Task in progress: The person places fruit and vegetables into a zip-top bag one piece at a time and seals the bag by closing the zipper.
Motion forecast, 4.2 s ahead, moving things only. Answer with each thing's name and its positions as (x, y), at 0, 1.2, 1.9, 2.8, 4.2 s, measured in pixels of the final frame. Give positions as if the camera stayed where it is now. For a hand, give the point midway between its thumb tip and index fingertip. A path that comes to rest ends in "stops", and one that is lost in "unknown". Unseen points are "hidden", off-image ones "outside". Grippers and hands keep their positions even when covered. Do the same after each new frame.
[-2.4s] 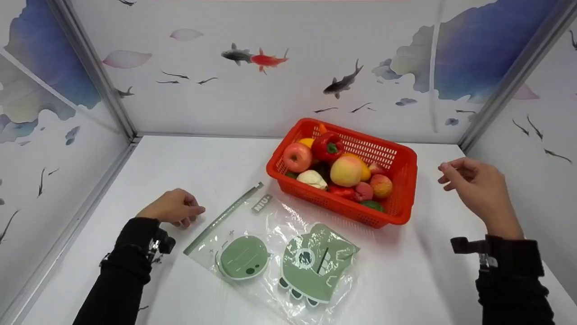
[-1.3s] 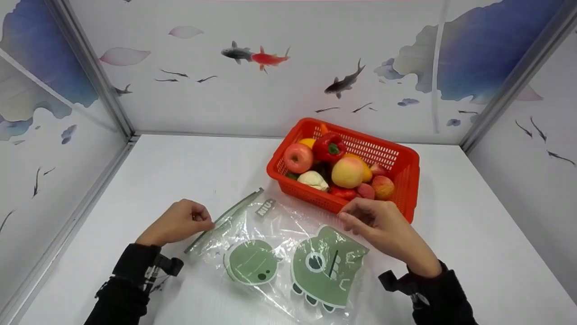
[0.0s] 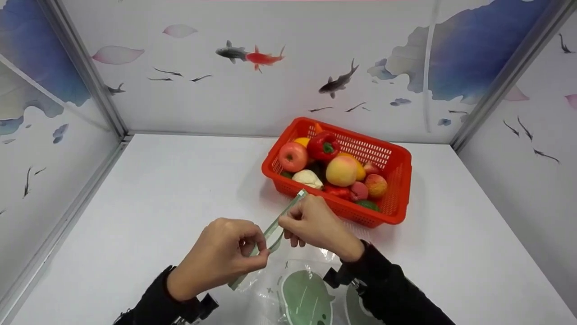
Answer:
clear zip-top bag with green print: (302, 284) (291, 264) (254, 239) (267, 241) (247, 222)
left hand: (266, 254) (250, 224) (211, 195) (266, 218) (252, 200)
right hand: (291, 229) (304, 226) (278, 218) (323, 244) (347, 207)

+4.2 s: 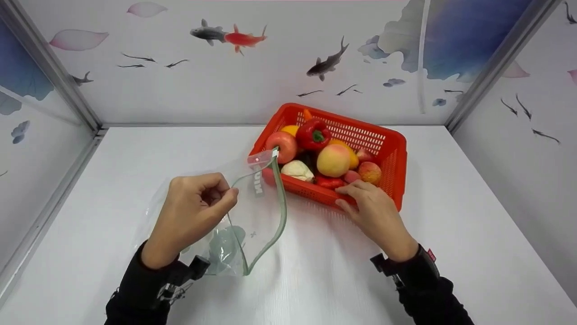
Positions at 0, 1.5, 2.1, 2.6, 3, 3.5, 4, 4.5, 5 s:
clear zip-top bag with green print: (233, 224) (228, 207) (226, 210) (225, 210) (224, 211) (223, 212) (223, 215) (224, 218) (221, 226)
red plastic basket: (331, 160) (340, 190) stops
large yellow-pink peach: (333, 161) (346, 189) (346, 188) (346, 189) (348, 188) (361, 181) (361, 177) (329, 179) (267, 203)
left hand: (235, 201) (233, 183) (232, 184) (230, 185) (230, 184) (230, 185) (232, 186) (233, 189) (235, 192)
right hand: (340, 199) (359, 179) (351, 186) (352, 184) (353, 182) (367, 176) (366, 172) (337, 175) (274, 201)

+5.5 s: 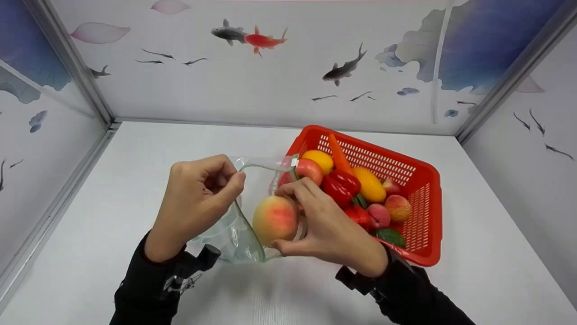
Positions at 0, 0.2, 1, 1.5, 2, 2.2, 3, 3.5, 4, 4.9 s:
large yellow-pink peach: (276, 221) (271, 219) (239, 230) hidden hidden hidden hidden hidden hidden hidden
dark red bell pepper: (341, 187) (341, 187) (341, 187) (341, 187) (341, 187) (341, 187) (341, 185) (340, 185) (341, 186) (355, 180)
left hand: (244, 186) (254, 191) stops
right hand: (277, 219) (272, 218) (239, 217) (246, 222) (290, 216) (319, 196) (343, 184) (342, 185) (343, 186) (359, 181)

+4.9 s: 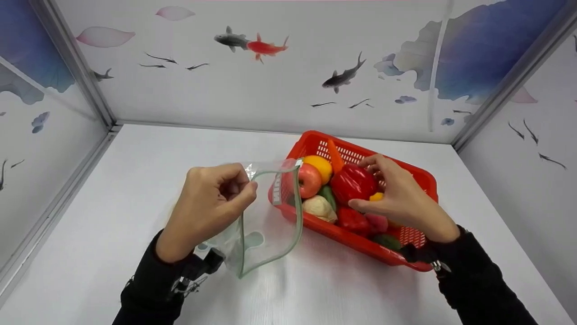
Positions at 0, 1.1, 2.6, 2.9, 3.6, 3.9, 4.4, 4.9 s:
dark red bell pepper: (353, 184) (274, 225) (222, 232) stops
right hand: (357, 186) (277, 227) (263, 240) (297, 223) (312, 179) (302, 183) stops

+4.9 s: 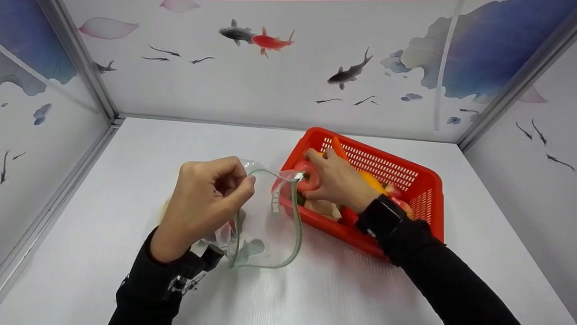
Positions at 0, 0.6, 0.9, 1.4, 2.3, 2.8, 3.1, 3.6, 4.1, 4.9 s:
red apple: (307, 177) (324, 171) (335, 171) (337, 187) (265, 229) (245, 236) (238, 237) (230, 233) stops
right hand: (307, 178) (324, 171) (334, 172) (337, 187) (266, 229) (249, 239) (247, 238) (254, 240) (312, 213) (359, 163)

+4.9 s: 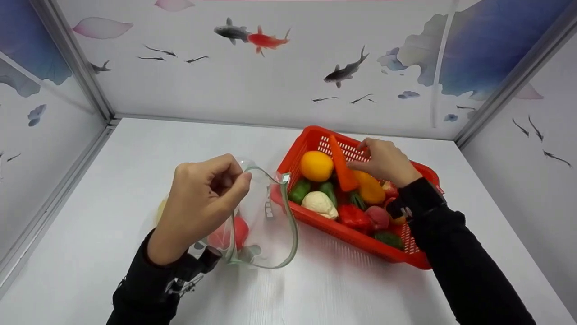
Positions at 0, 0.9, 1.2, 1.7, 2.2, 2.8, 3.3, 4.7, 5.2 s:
clear zip-top bag with green print: (230, 221) (228, 222) (228, 222) (227, 222) (226, 223) (226, 221) (226, 222) (219, 231) (219, 232)
orange carrot: (343, 167) (342, 163) (344, 156) (355, 144) (367, 150) (357, 173) (319, 210) hidden hidden
right hand: (356, 161) (349, 179) (351, 170) (367, 155) (383, 162) (382, 181) (360, 211) (250, 227) (242, 216)

